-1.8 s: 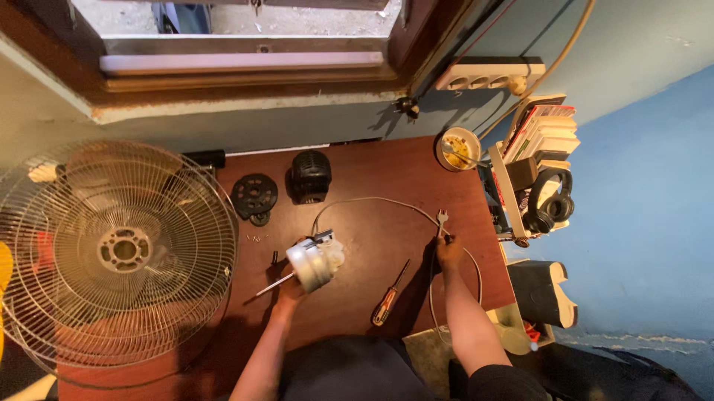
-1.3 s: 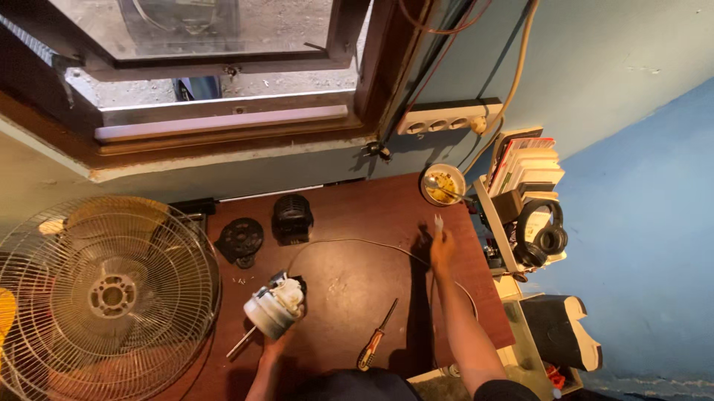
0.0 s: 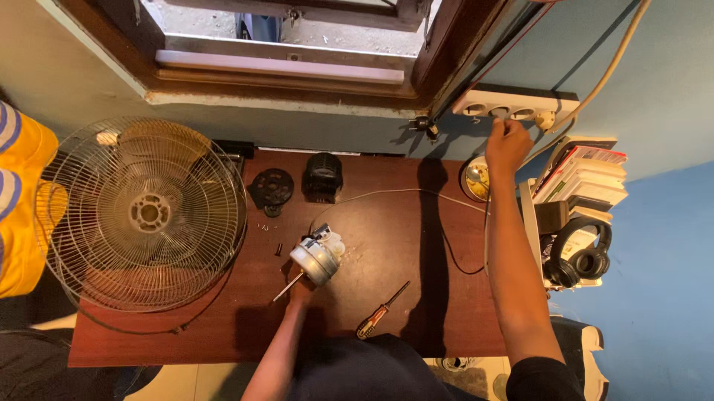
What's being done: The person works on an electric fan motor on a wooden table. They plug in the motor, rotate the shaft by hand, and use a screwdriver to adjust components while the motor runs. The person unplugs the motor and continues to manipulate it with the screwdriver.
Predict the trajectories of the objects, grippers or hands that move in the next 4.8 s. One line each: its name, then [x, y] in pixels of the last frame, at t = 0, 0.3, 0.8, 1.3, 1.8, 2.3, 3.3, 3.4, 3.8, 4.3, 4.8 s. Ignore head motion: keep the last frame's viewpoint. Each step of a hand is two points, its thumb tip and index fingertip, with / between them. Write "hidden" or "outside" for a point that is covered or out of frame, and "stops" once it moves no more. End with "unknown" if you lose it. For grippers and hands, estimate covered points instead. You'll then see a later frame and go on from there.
silver fan motor with black base: [318, 256] [316, 258] [316, 259] [320, 260] [298, 251] [294, 248] [303, 255] [304, 258] [301, 257] [305, 257] [317, 257]
left hand: [324, 273]/[316, 259] [324, 273]/[316, 259] [325, 272]/[317, 258] [326, 275]/[318, 261] [336, 289]/[328, 260] [338, 291]/[335, 262] [327, 277]/[314, 261] [322, 275]/[309, 260] [321, 276]/[312, 262] [324, 280]/[316, 265] [318, 274]/[317, 264]
right hand: [498, 119]/[499, 129] [498, 118]/[498, 128] [489, 109]/[491, 118] [363, 253]/[364, 249] [366, 292]/[354, 262] [376, 302]/[365, 267] [350, 284]/[358, 263] [356, 287]/[363, 268] [364, 292]/[370, 278] [360, 295]/[360, 283] [348, 292]/[348, 281]

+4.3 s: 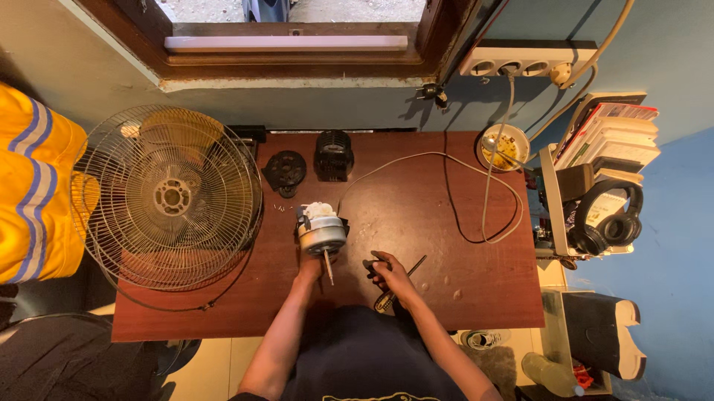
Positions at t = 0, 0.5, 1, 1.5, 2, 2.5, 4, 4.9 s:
silver fan motor with black base: [321, 231] [332, 231] [340, 224] [338, 228] [335, 219] [323, 204] [341, 235] [335, 238]
left hand: [340, 252]/[332, 238] [334, 247]/[333, 237] [332, 245]/[331, 225] [328, 250]/[324, 232] [339, 241]/[326, 222] [335, 234]/[319, 213] [338, 255]/[322, 225] [342, 252]/[322, 228]
right hand: [376, 264]/[375, 254] [364, 263]/[364, 254] [346, 248]/[356, 224] [333, 255]/[352, 232] [328, 253]/[348, 240] [326, 249]/[347, 234] [331, 257]/[334, 242] [331, 253]/[344, 244]

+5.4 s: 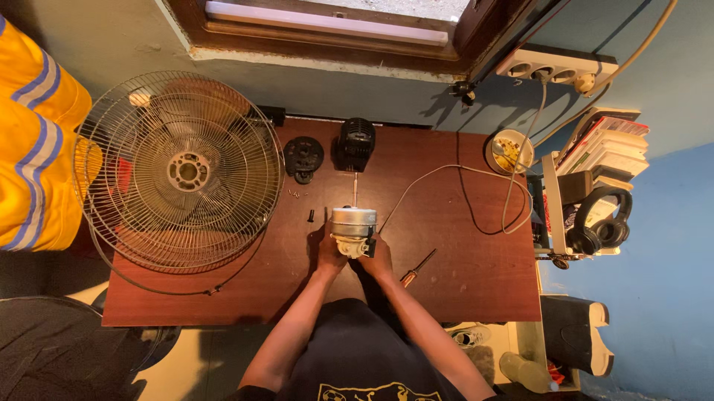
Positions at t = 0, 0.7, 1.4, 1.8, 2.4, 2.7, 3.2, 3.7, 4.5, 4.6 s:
silver fan motor with black base: [354, 229] [354, 230] [344, 191] [351, 185] [359, 184] [360, 183] [357, 182] stops
left hand: [357, 241]/[338, 217] [358, 243]/[337, 218] [360, 233]/[343, 216] [359, 234]/[347, 221] [365, 235]/[352, 223] [365, 237]/[352, 222] [364, 238]/[349, 227] stops
right hand: [351, 244]/[361, 235] [349, 245]/[355, 236] [357, 247]/[364, 221] [356, 252]/[358, 226] [361, 254]/[360, 228] stops

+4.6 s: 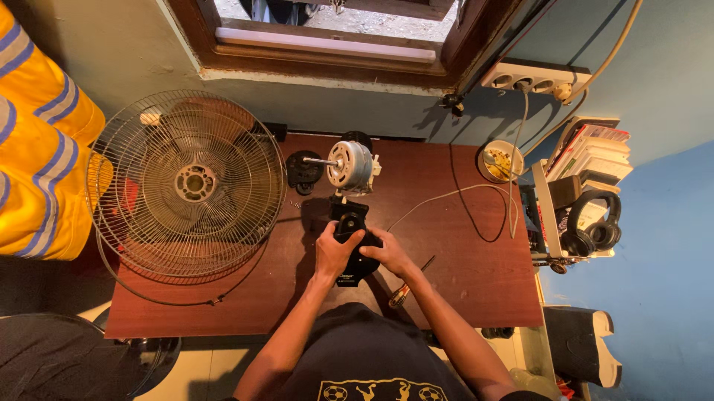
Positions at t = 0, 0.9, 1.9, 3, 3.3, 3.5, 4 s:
silver fan motor with black base: [350, 182] [350, 186] [344, 204] [356, 210] stops
left hand: [363, 232]/[349, 228] [362, 236]/[349, 226] [346, 227]/[333, 205] stops
right hand: [361, 250]/[357, 233] [359, 254]/[357, 234] [345, 232]/[348, 208] unknown

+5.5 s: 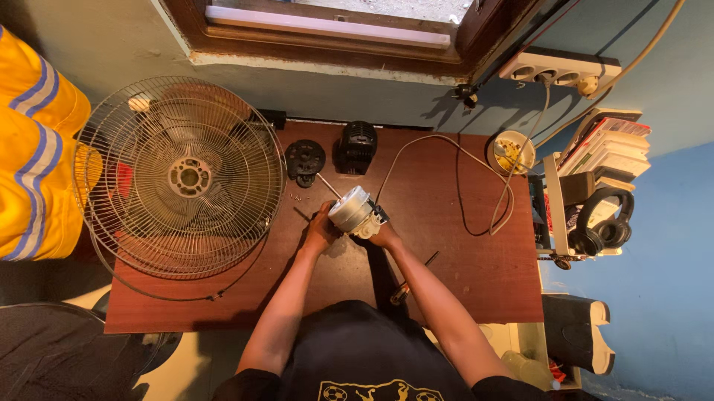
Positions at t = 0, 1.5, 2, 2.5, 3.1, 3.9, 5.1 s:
left hand: [340, 228]/[339, 202] [349, 226]/[337, 199] [350, 225]/[338, 200] [347, 227]/[336, 201] [350, 227]/[334, 202] [336, 264]/[311, 235] [326, 285]/[317, 257]

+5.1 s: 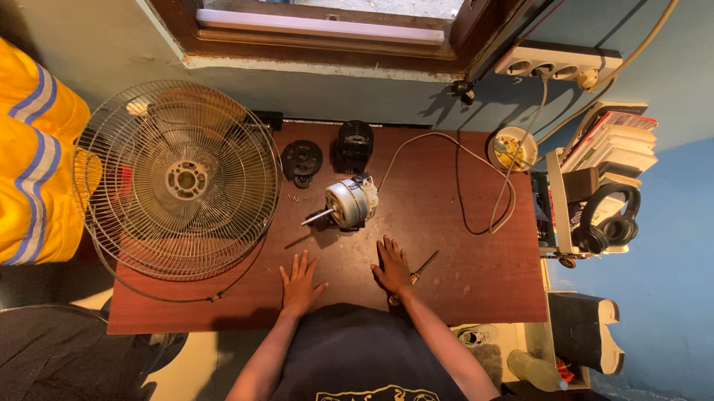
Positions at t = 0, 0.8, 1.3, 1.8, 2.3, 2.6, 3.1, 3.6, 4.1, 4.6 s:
left hand: [326, 286]/[316, 258] [326, 285]/[316, 258] [326, 285]/[317, 258] [325, 285]/[316, 258] [326, 285]/[317, 258] [325, 285]/[317, 258] [326, 284]/[317, 258] [324, 282]/[316, 257] [348, 231]/[329, 201] [347, 225]/[341, 198]
right hand: [372, 266]/[379, 240] [371, 265]/[379, 240] [371, 265]/[379, 240] [371, 264]/[379, 240] [371, 264]/[379, 239] [371, 265]/[379, 239] [371, 264]/[379, 239] [371, 264]/[379, 239] [371, 261]/[379, 236] [350, 227]/[355, 209]

